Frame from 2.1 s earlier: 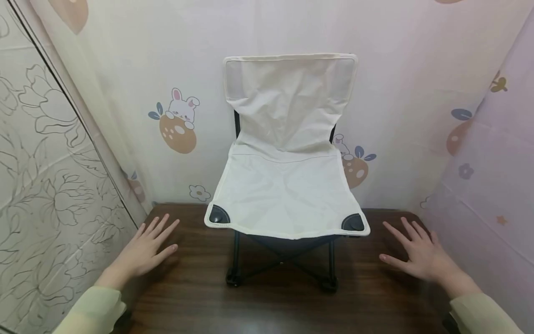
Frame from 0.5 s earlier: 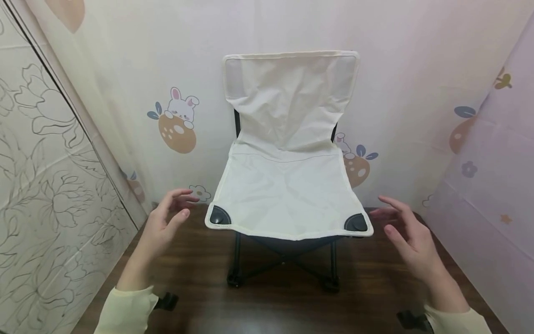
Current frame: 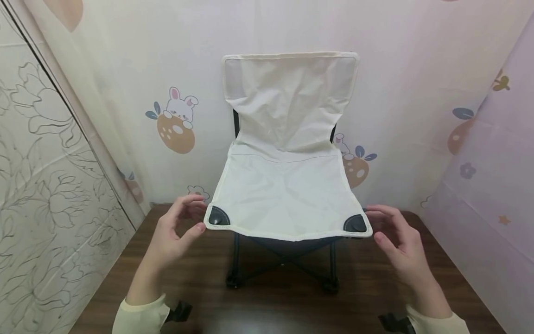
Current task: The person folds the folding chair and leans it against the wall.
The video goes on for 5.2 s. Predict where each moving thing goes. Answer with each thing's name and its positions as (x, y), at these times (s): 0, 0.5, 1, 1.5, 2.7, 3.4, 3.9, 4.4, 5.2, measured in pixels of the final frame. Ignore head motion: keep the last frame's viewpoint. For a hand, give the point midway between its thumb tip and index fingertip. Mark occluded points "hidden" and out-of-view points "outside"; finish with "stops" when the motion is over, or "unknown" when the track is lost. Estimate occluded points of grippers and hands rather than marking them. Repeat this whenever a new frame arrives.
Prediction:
left hand: (211, 213) (217, 218) (222, 223) (222, 224) (222, 223) (221, 223) (222, 222) stops
right hand: (382, 220) (369, 227) (366, 231) (368, 231) (368, 231) (367, 229) (366, 229) stops

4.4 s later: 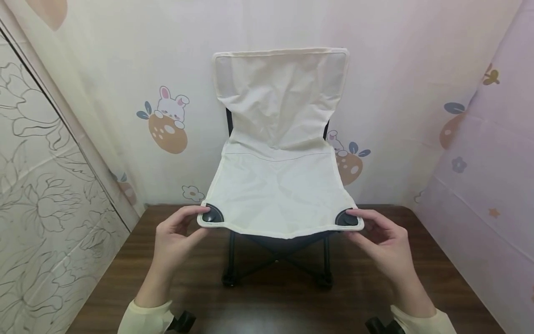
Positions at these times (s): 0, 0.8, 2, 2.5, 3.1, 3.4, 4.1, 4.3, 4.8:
left hand: (215, 220) (217, 219) (220, 215) (220, 214) (222, 213) (223, 212) stops
right hand: (358, 224) (357, 222) (356, 217) (355, 216) (354, 214) stops

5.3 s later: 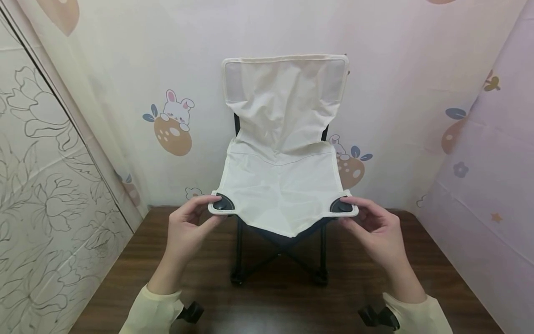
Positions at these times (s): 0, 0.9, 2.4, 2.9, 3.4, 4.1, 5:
left hand: (228, 209) (230, 206) (231, 203) (231, 201) (232, 200) stops
right hand: (352, 211) (351, 208) (350, 205) (348, 203) (347, 202) stops

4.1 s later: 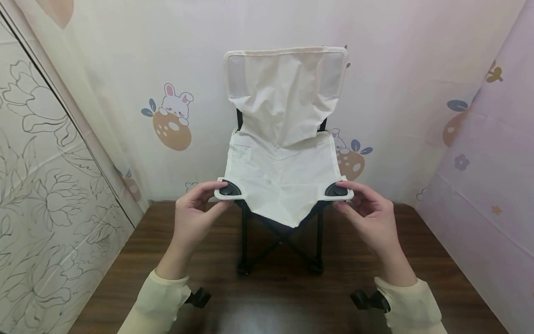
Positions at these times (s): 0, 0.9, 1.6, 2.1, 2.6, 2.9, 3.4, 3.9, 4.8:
left hand: (235, 195) (236, 193) (238, 191) (239, 191) (240, 190) (240, 189) (241, 188) stops
right hand: (348, 195) (346, 192) (345, 191) (344, 190) (343, 189) (343, 189) (341, 188) (339, 187) (337, 185)

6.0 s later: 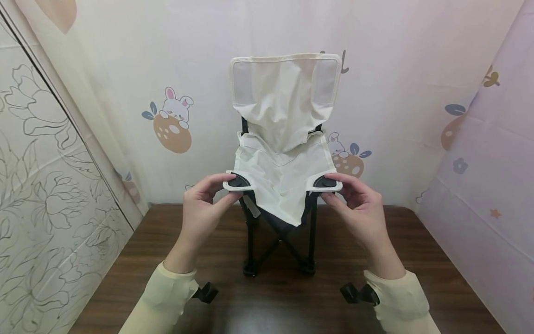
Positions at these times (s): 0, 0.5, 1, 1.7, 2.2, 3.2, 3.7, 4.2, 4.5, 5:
left hand: (244, 186) (244, 185) (245, 184) (246, 182) (247, 181) (249, 181) (250, 180) stops
right hand: (335, 186) (334, 185) (333, 184) (330, 183) (328, 183) (327, 182) (327, 181) (325, 180) stops

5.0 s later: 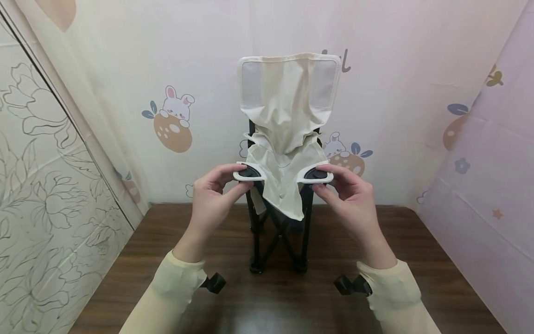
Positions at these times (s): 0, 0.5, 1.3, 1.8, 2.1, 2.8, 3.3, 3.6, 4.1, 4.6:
left hand: (255, 177) (258, 176) (260, 174) (261, 173) (262, 173) (264, 171) (267, 171) (268, 170) stops

